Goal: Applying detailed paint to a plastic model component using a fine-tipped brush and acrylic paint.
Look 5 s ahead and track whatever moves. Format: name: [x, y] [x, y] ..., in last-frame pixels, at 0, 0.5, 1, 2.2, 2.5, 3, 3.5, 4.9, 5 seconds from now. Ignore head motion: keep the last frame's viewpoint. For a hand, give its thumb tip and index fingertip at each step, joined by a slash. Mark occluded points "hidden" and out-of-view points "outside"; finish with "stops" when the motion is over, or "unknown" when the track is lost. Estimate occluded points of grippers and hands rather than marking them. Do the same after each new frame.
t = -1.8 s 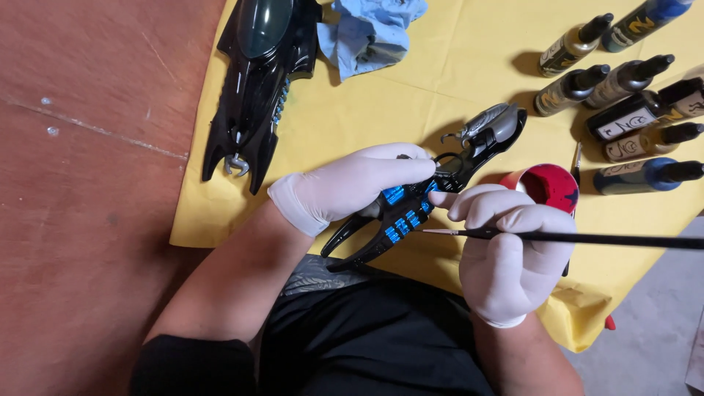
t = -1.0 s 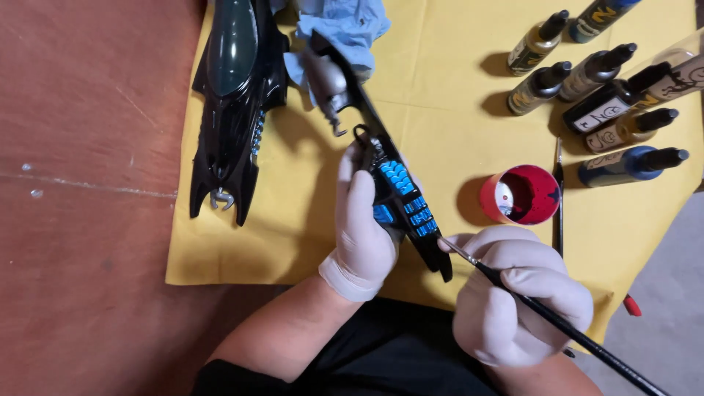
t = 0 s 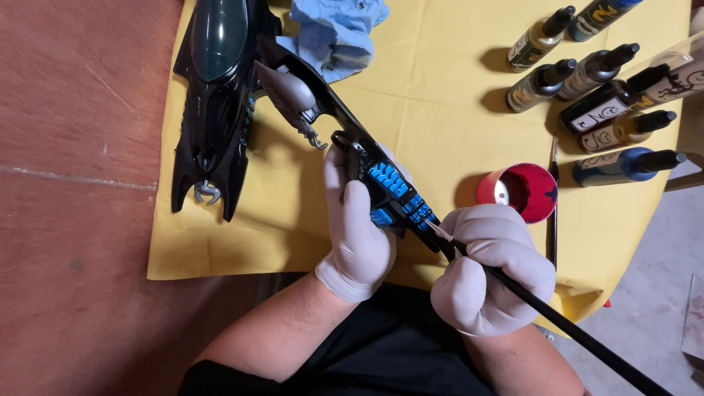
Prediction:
black model part with blue details: [364, 154] [365, 153] [365, 154] [366, 153] [367, 154] [367, 154] [376, 158] [403, 162] [402, 163]
long black fine-tipped paintbrush: [550, 314] [548, 313] [546, 314] [548, 315] [549, 315] [563, 312] [576, 304] [562, 345] [562, 344]
left hand: [361, 182]/[355, 140] [359, 182]/[353, 138] [359, 181]/[352, 139] [360, 182]/[354, 138] [361, 182]/[354, 138] [361, 184]/[355, 138] [367, 190]/[365, 138] [389, 200]/[388, 142] [389, 201]/[389, 143]
right hand: [472, 255]/[481, 255] [468, 252]/[474, 252] [469, 252]/[475, 252] [470, 249]/[475, 252] [470, 253]/[482, 254] [482, 262]/[498, 261] [505, 274]/[520, 268] [474, 296]/[484, 289] [474, 294]/[484, 289]

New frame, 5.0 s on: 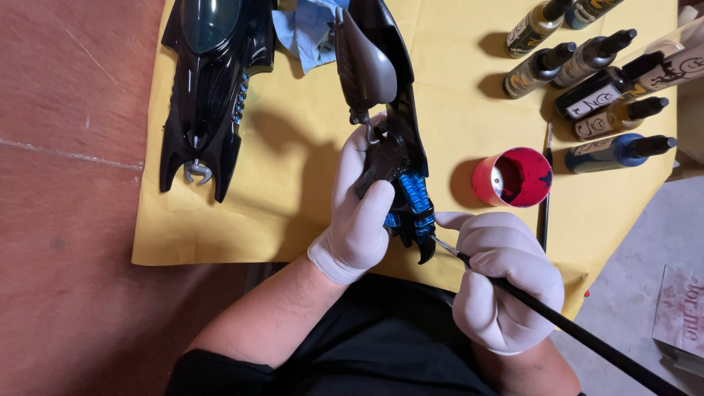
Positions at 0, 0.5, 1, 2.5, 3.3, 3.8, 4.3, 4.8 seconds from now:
black model part with blue details: [400, 143] [401, 144] [402, 145] [395, 138] [385, 139] [385, 135] [374, 129] [382, 133]
long black fine-tipped paintbrush: [558, 319] [553, 321] [550, 323] [617, 300] [583, 212] [581, 211] [578, 306] [539, 301]
left hand: [387, 182]/[387, 123] [389, 183]/[388, 125] [389, 184]/[388, 123] [383, 172]/[385, 119] [374, 164]/[386, 116] [370, 161]/[378, 119] [358, 145]/[363, 111] [365, 154]/[359, 110]
right hand: [472, 273]/[481, 267] [466, 273]/[472, 270] [468, 262]/[465, 273] [566, 271]/[582, 267] [543, 192]/[544, 185] [546, 191]/[547, 184] [504, 266]/[523, 257] [497, 270]/[513, 268]

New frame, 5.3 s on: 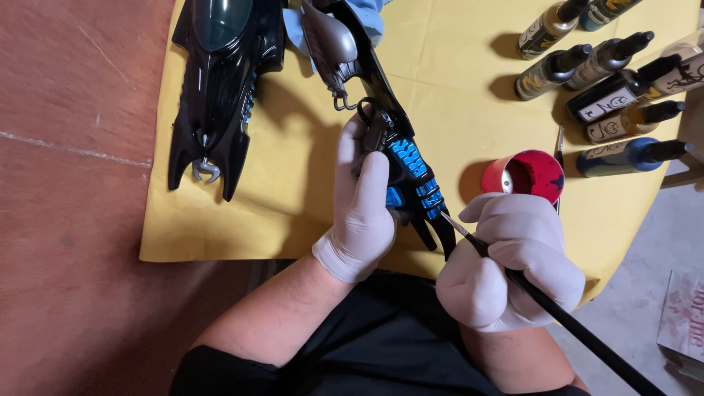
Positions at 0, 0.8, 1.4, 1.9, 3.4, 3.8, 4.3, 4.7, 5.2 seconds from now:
black model part with blue details: [393, 132] [392, 131] [392, 131] [392, 132] [429, 192] stops
long black fine-tipped paintbrush: [547, 305] [549, 302] [548, 300] [547, 300] [556, 251] [555, 251] [560, 256] stops
left hand: [379, 154]/[376, 109] [379, 153]/[375, 109] [379, 154]/[375, 111] [379, 155]/[373, 110] [422, 172]/[431, 184] [422, 171]/[430, 182] [424, 170]/[433, 179] stops
right hand: [492, 257]/[499, 259] [484, 246]/[488, 252] [480, 243]/[486, 251] [479, 243]/[486, 251] [495, 259]/[495, 248] [477, 252]/[476, 242] [465, 249]/[465, 245] [462, 248]/[463, 246] [459, 247]/[462, 247]

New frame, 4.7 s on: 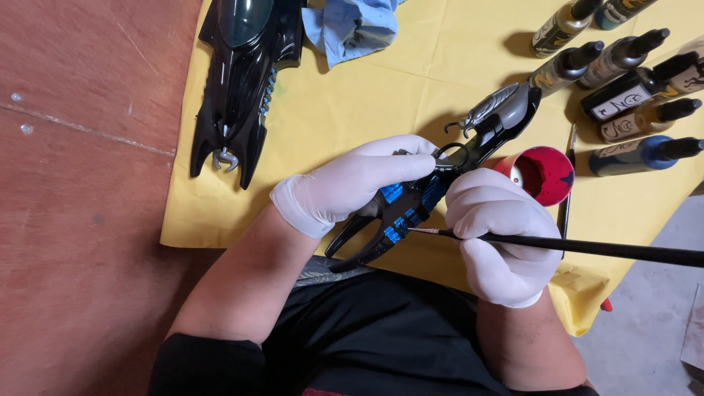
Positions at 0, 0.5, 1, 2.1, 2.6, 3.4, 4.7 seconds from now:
long black fine-tipped paintbrush: [561, 244] [561, 244] [563, 244] [572, 307] [563, 315] [534, 327] [530, 323]
right hand: [464, 234]/[465, 232] [461, 233]/[464, 233] [464, 235]/[464, 232] [496, 279]/[499, 269] [486, 285]/[485, 282] [457, 281]/[457, 270] [453, 277]/[453, 267]

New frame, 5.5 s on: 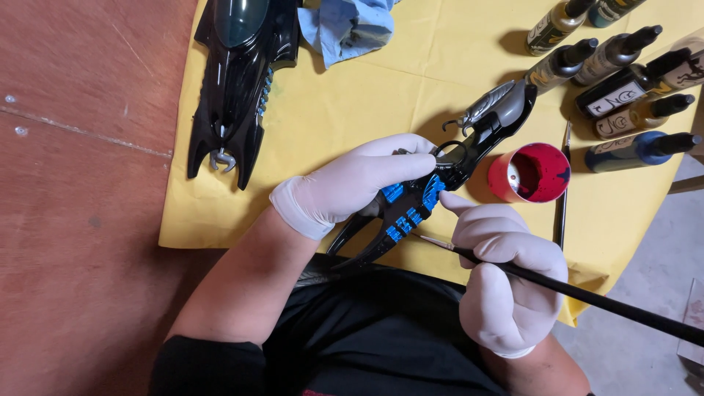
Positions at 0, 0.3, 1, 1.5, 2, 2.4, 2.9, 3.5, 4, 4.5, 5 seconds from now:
black model part with blue details: [438, 183] [439, 180] [409, 159] [420, 153] [411, 139] [383, 123] [366, 125] stops
long black fine-tipped paintbrush: [565, 288] [560, 306] [630, 220] [590, 205] [638, 282] [539, 302] [509, 303] [517, 302] stops
left hand: [431, 160]/[440, 171] [434, 157]/[439, 170] [395, 155]/[409, 134] [404, 150]/[430, 142] [393, 131]/[405, 113] [367, 139]/[370, 107] [358, 149]/[357, 114] stops
right hand: [484, 266]/[485, 259] [476, 271]/[478, 265] [578, 189]/[578, 183] [558, 184]/[556, 178] [584, 265]/[589, 239] [489, 264]/[495, 254] [463, 259]/[463, 247] [457, 250]/[461, 237] [455, 247]/[459, 235] stops

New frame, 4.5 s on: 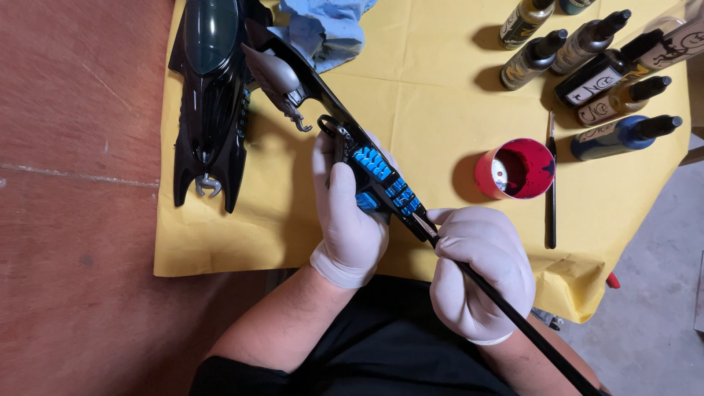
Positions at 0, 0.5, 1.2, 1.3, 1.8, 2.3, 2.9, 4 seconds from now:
black model part with blue details: [350, 140] [351, 139] [353, 139] [353, 139] [354, 140] [355, 139] [360, 132] [397, 199]
long black fine-tipped paintbrush: [512, 311] [512, 310] [513, 311] [512, 311] [512, 311] [519, 311] [558, 307] [531, 203]
left hand: [346, 163]/[338, 129] [346, 164]/[337, 126] [347, 163]/[335, 125] [347, 163]/[336, 125] [346, 163]/[336, 125] [347, 164]/[338, 124] [351, 155]/[342, 118] [401, 173]/[382, 190]
right hand: [445, 256]/[448, 247] [444, 257]/[447, 247] [446, 255]/[450, 248] [446, 256]/[449, 249] [446, 256]/[450, 247] [451, 254]/[452, 249] [490, 257]/[490, 253] [492, 228]/[481, 222]

